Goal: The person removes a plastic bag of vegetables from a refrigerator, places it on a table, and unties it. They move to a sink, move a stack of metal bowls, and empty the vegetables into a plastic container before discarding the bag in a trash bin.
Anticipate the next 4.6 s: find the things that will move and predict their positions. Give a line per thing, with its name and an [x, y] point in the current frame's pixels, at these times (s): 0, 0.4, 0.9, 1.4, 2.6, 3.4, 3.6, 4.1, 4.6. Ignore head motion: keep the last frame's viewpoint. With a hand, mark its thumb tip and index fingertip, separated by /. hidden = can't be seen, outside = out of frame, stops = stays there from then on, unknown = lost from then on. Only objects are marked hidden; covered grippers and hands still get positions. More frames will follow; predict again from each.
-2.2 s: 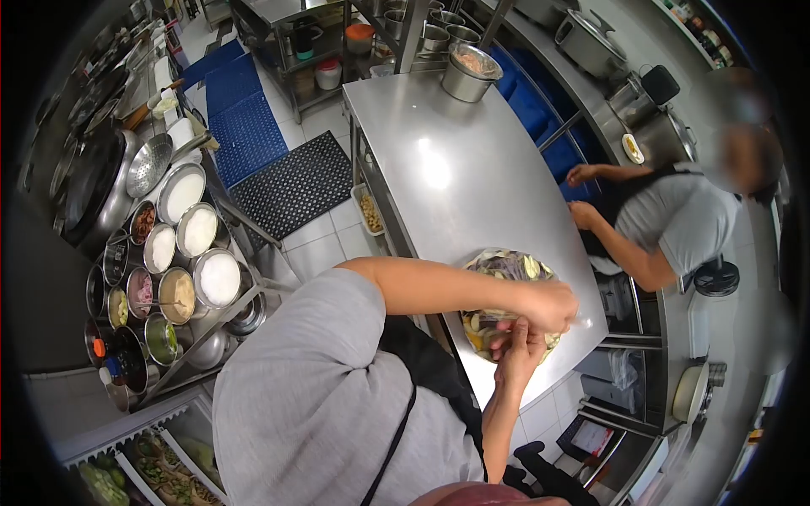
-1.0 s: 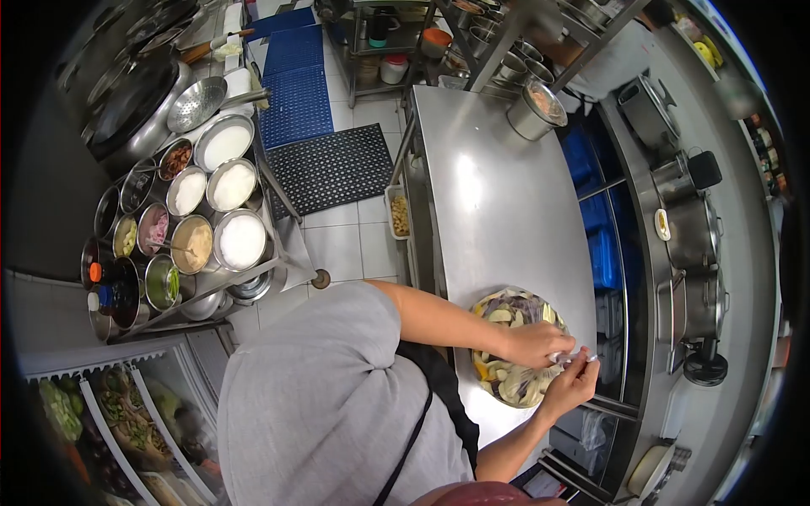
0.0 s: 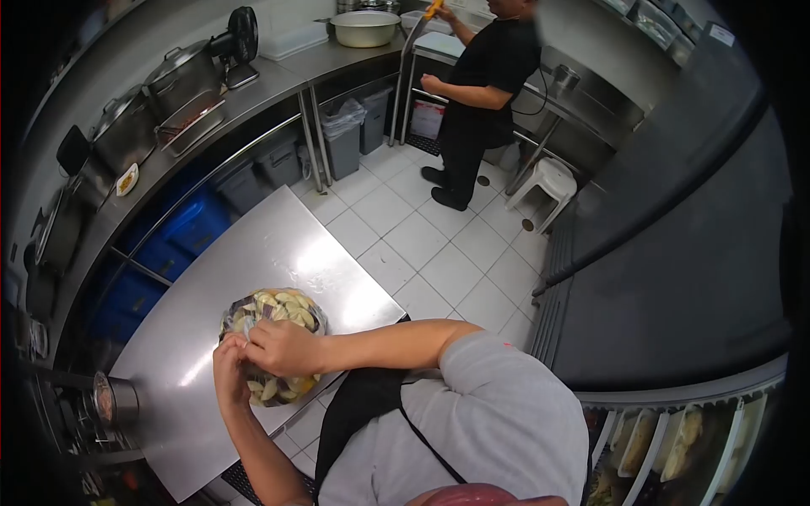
clear plastic bag of cut vegetables: [275, 344] [274, 346] [273, 345] [269, 347] [269, 345] [258, 350] [249, 352] stops
left hand: [243, 352]/[244, 353] [244, 353]/[248, 349] [233, 353]/[231, 354] [254, 384]/[219, 375] [277, 388]/[233, 393] [275, 393]/[257, 410] [276, 392]/[264, 399] [287, 378]/[271, 400] [288, 382]/[274, 400]
right hand: [257, 356]/[246, 344] [258, 356]/[253, 345] [273, 362]/[272, 352] [308, 384]/[292, 305] [367, 328]/[362, 306] [510, 315]/[516, 313] [522, 323]/[524, 322] [477, 289]/[475, 285] [517, 296]/[516, 297]

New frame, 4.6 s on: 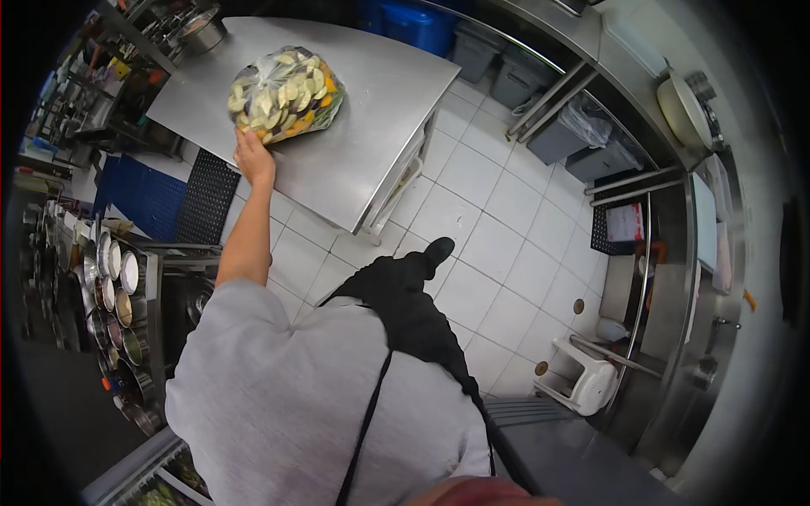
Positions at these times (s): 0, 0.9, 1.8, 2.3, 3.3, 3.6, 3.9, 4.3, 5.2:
clear plastic bag of cut vegetables: [285, 95] [317, 86] stops
left hand: [251, 131]/[237, 129] [599, 215]/[610, 208] [573, 252]/[570, 244] [588, 239]/[585, 234] [705, 340]/[706, 337] [697, 346]/[706, 342] stops
right hand: [443, 369]/[443, 368] [547, 283]/[546, 275] [594, 347]/[590, 344] [580, 368]/[577, 367] [676, 404]/[676, 402] [673, 448]/[671, 447] [654, 484]/[651, 486] [633, 504]/outside [639, 497]/[635, 502]

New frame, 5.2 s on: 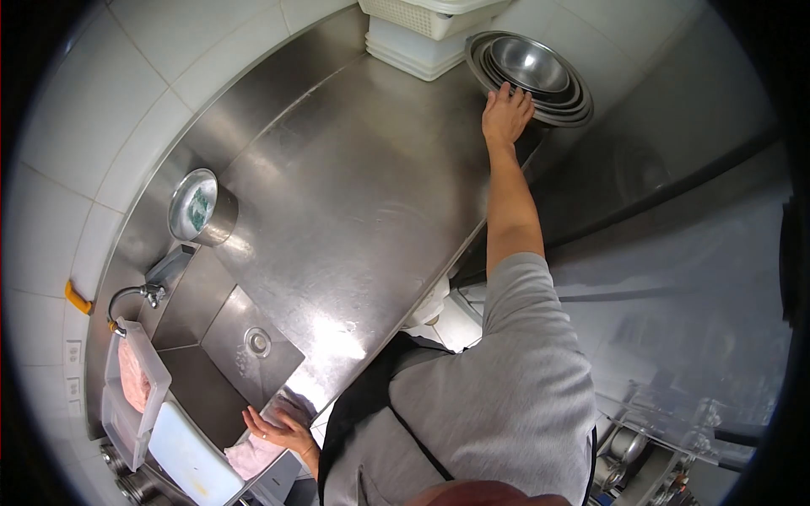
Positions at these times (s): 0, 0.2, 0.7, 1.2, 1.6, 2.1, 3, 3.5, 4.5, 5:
stack of metal bowls: [529, 77] [529, 77] [502, 99] [421, 178] [370, 239] [373, 227] [358, 249] [393, 174] [453, 105] hidden
left hand: [274, 410]/[248, 408] [274, 410]/[249, 409] [276, 411]/[251, 407] [280, 392]/[254, 382] [340, 349]/[314, 314] [343, 343]/[321, 314] [333, 353]/[301, 322] [264, 454]/[228, 445] [256, 471]/[237, 470] unknown
right hand: [495, 91]/[507, 87] [494, 99]/[502, 93] [462, 131]/[467, 126] [400, 271]/[412, 258] [392, 346]/[398, 330] [454, 206]/[471, 190] [333, 336]/[342, 305] [326, 241]/[356, 204] [384, 147]/[405, 138] unknown

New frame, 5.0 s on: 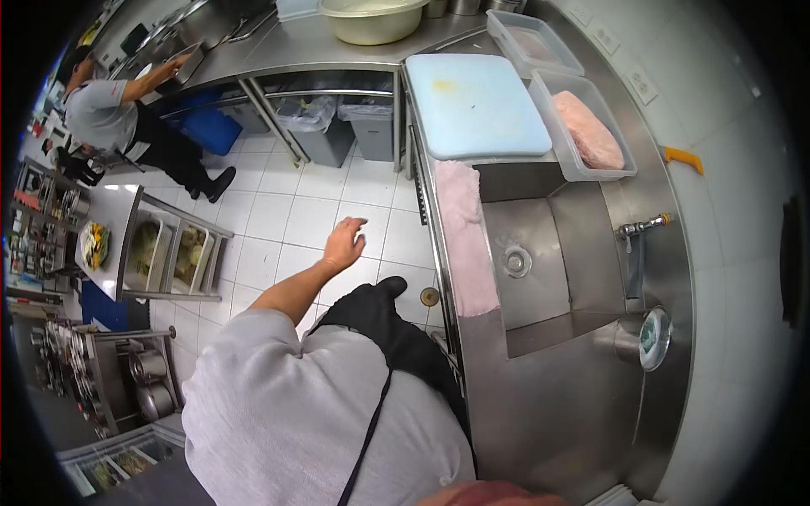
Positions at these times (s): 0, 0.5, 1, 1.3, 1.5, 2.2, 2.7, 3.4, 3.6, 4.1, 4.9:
large translucent plastic container: [297, 8] [297, 8] [297, 8] [297, 8] [297, 8] [297, 8] [297, 8] outside outside stops

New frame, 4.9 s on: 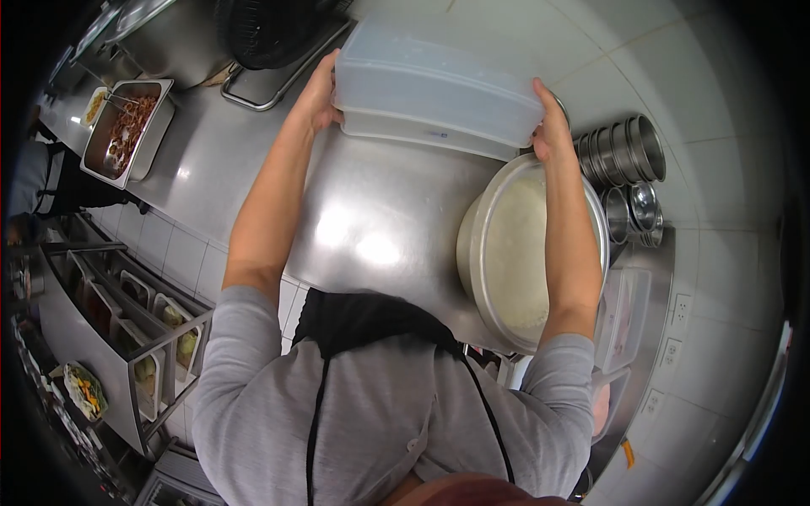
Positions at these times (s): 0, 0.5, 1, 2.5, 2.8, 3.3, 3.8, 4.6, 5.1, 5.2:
clear plastic bag of cut vegetables: [84, 391] [84, 391] [84, 391] [84, 391] [84, 391] [84, 391] [84, 391] [90, 389] [97, 409] [96, 409]
large translucent plastic container: [437, 81] [458, 64] [453, 138] [526, 464] [485, 489] stops
left hand: [338, 49]/[358, 66] [332, 42]/[354, 46] [304, 118]/[334, 114] [270, 404]/[273, 399] [265, 409]/[263, 407] [258, 442]/[255, 438] [187, 453]/[188, 449] [84, 397]/[79, 392] [94, 414]/[90, 408] [93, 415]/[89, 407]
right hand: [536, 77]/[524, 88] [583, 83]/[560, 81] [593, 204]/[568, 183] [518, 471]/[528, 468] [420, 471]/[427, 468] [385, 433]/[388, 420] [360, 415]/[363, 407] [309, 433]/[313, 428] [113, 419]/[108, 409] [98, 422]/[94, 413]

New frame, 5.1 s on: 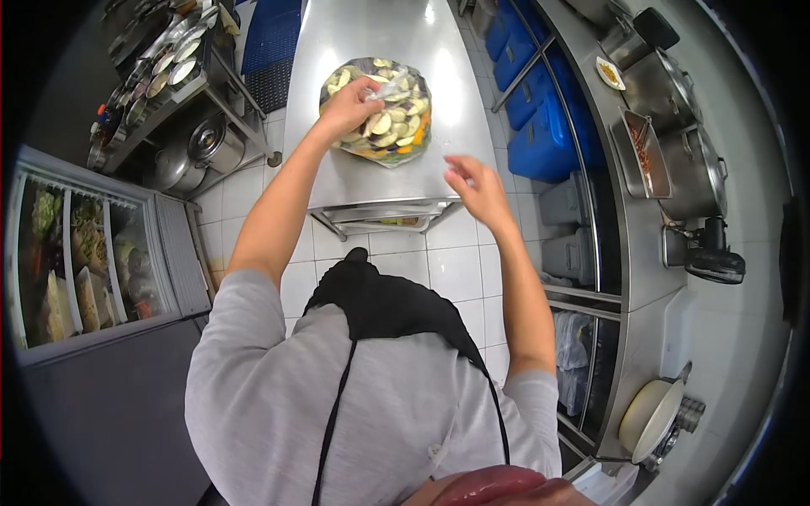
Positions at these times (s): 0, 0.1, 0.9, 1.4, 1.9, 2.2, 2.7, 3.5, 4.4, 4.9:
clear plastic bag of cut vegetables: [378, 111] [376, 110] [365, 105] [367, 106] [366, 104] [365, 102] [355, 108] [410, 191] [503, 498] outside
left hand: [380, 105]/[377, 94] [370, 101]/[376, 91] [361, 96]/[365, 86] [361, 76]/[359, 72] [327, 59]/[329, 56] [339, 63]/[347, 49] [358, 71]/[365, 65] [356, 138]/[382, 141] [524, 485]/[513, 494] [572, 501]/outside
right hand: [449, 175]/[450, 161] [417, 130]/[421, 119] [388, 78]/[395, 74] [394, 75]/[407, 67] [405, 96]/[412, 95] [392, 103]/[417, 94] [343, 94]/[366, 66] [451, 168]/[442, 167] outside outside

